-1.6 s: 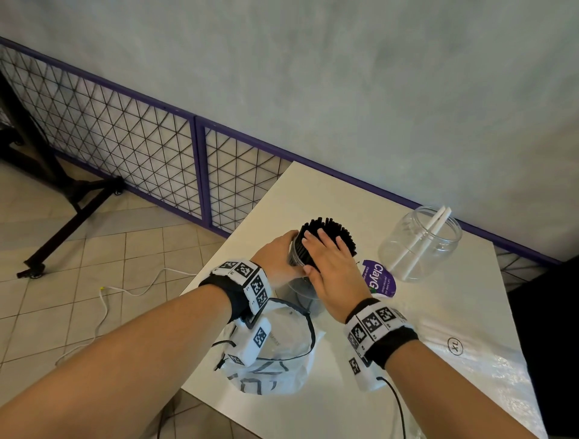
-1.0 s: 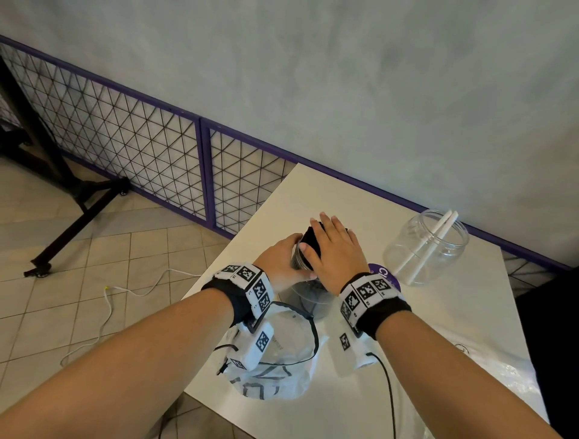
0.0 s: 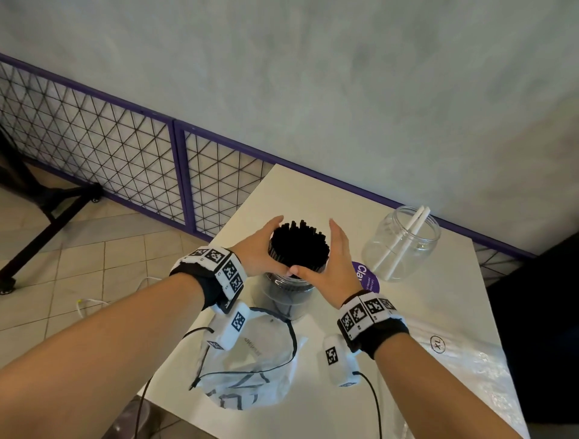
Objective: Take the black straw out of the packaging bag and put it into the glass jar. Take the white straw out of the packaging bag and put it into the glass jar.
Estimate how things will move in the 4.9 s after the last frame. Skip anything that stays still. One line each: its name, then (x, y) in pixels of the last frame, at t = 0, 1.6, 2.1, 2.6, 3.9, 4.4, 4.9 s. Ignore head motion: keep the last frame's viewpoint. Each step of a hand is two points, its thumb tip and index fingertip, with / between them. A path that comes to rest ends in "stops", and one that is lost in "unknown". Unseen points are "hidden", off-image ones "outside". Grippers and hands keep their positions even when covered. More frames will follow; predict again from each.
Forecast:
clear glass jar: (401, 243) (416, 250) hidden hidden (411, 332) stops
left hand: (292, 274)/(281, 218) (113, 351)/(104, 301) unknown
right hand: (292, 266)/(331, 220) (399, 237)/(418, 215) unknown

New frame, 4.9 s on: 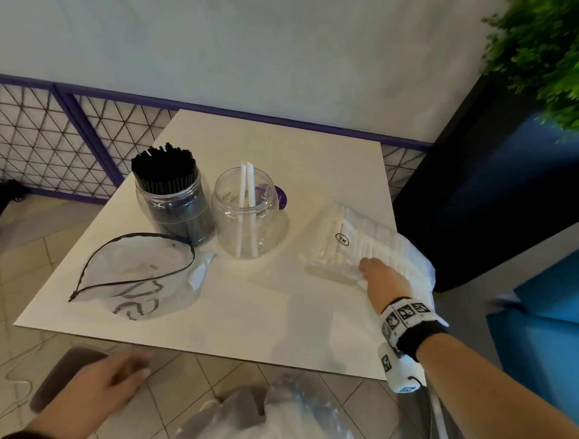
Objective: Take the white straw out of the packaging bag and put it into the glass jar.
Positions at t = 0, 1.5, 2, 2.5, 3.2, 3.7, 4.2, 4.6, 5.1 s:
clear plastic bag of white straws: hidden (336, 239) (295, 238) (304, 236) (354, 216) (338, 226) (326, 226) (321, 227) (321, 232)

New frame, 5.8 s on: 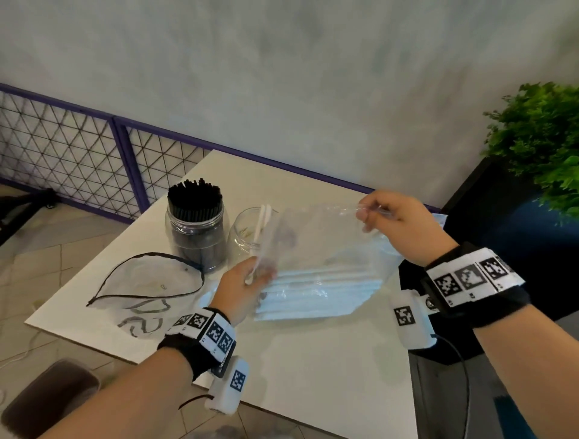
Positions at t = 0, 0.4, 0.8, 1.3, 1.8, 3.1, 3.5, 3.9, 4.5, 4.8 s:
clear plastic bag of white straws: (321, 267) (240, 243) (207, 276) (187, 278) (179, 277) (176, 272) (173, 270) (178, 270) (172, 269) (169, 270)
left hand: (278, 270)/(274, 265) (218, 194)/(227, 187) (198, 236)/(205, 238) (201, 258)/(205, 245) (197, 258)/(194, 230) (159, 261)/(157, 254) (165, 260)/(147, 256) (154, 260)/(141, 260) (147, 273)/(154, 217) (144, 279)/(148, 223)
right hand: (357, 214)/(358, 217) (341, 234)/(337, 232) (301, 286)/(284, 274) (214, 287)/(214, 263) (243, 254)/(216, 238) (199, 267)/(216, 229) (186, 269)/(222, 220) (212, 270)/(238, 235) (164, 272)/(208, 235) (147, 282)/(211, 228)

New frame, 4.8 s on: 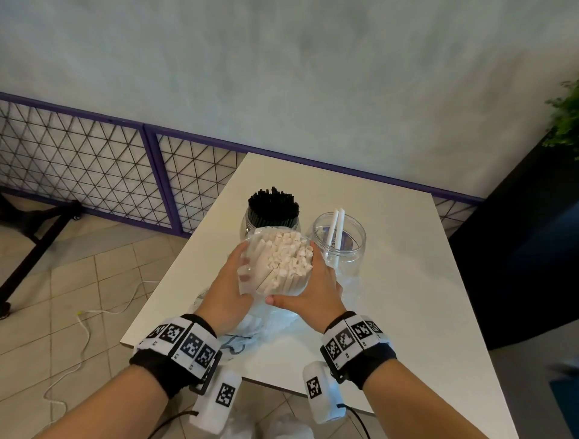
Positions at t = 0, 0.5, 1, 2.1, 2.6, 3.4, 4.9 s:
clear plastic bag of white straws: (277, 285) (272, 289) (276, 287) (273, 294) (271, 296) (278, 300) (284, 306)
left hand: (250, 294)/(252, 239) (248, 293)/(250, 247) (282, 231)/(274, 207) (263, 248)/(270, 250) (287, 273)/(275, 225) (267, 291)/(265, 252) (297, 277)/(306, 244)
right hand: (264, 298)/(307, 240) (271, 284)/(290, 239) (269, 291)/(287, 250) (271, 293)/(292, 232) (277, 287)/(287, 239) (275, 276)/(290, 227) (290, 287)/(294, 260)

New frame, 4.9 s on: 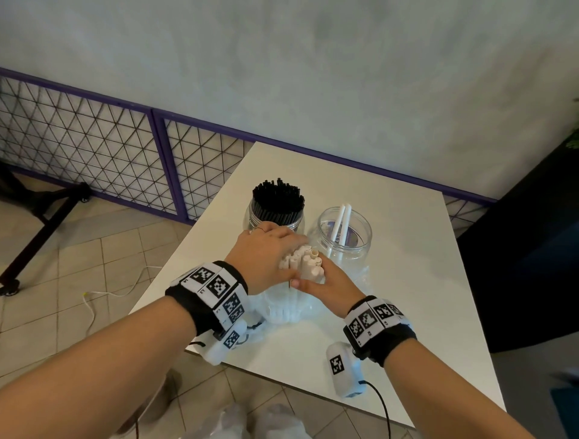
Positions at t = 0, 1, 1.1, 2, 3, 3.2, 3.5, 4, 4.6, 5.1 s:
clear plastic bag of white straws: (284, 300) (309, 298) (311, 296) (325, 293) (328, 295) (327, 296) (324, 296) (326, 293) (324, 290) (301, 299)
bunch of white wrapped straws: (308, 268) (372, 235) (408, 200) (349, 236) (350, 238) (349, 238) (346, 239) (348, 234) stops
left hand: (298, 272)/(309, 239) (308, 258)/(305, 250) (308, 259)/(305, 251) (317, 259)/(312, 253) (321, 261)/(315, 255) (321, 263)/(316, 256) (319, 263)/(313, 255) (317, 260)/(314, 253) (315, 255)/(311, 247) (309, 261)/(303, 225)
right hand: (291, 282)/(296, 255) (384, 203)/(375, 206) (423, 165)/(414, 168) (336, 205)/(347, 176) (346, 220)/(337, 200) (336, 224)/(326, 210) (351, 223)/(328, 219) (347, 200)/(339, 202) (343, 206)/(338, 192) (287, 277)/(297, 249)

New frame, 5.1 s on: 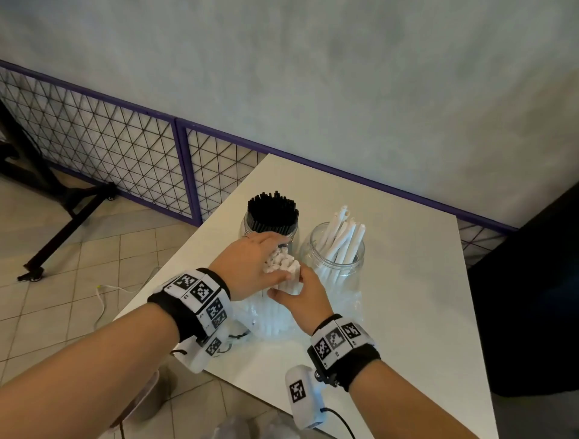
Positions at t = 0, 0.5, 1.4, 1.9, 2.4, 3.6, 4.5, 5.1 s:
clear plastic bag of white straws: (279, 314) (272, 313) (290, 309) (289, 312) (295, 310) (282, 311) (276, 310) (293, 309)
bunch of white wrapped straws: hidden (297, 282) (390, 200) (339, 248) stops
bunch of white wrapped straws: hidden hidden hidden hidden hidden hidden (297, 271) (378, 199)
left hand: (290, 276)/(289, 239) (272, 280)/(279, 263) (276, 276)/(283, 262) (280, 273)/(282, 261) (281, 271)/(283, 259) (280, 272)/(280, 257) (272, 269)/(274, 260) (272, 267)/(275, 259)
right hand: (267, 290)/(281, 263) (275, 298)/(283, 278) (403, 171)/(409, 166) (338, 218)/(362, 200) (320, 231)/(331, 207) (297, 276)/(298, 274) (276, 279)/(279, 269) (386, 176)/(391, 170)

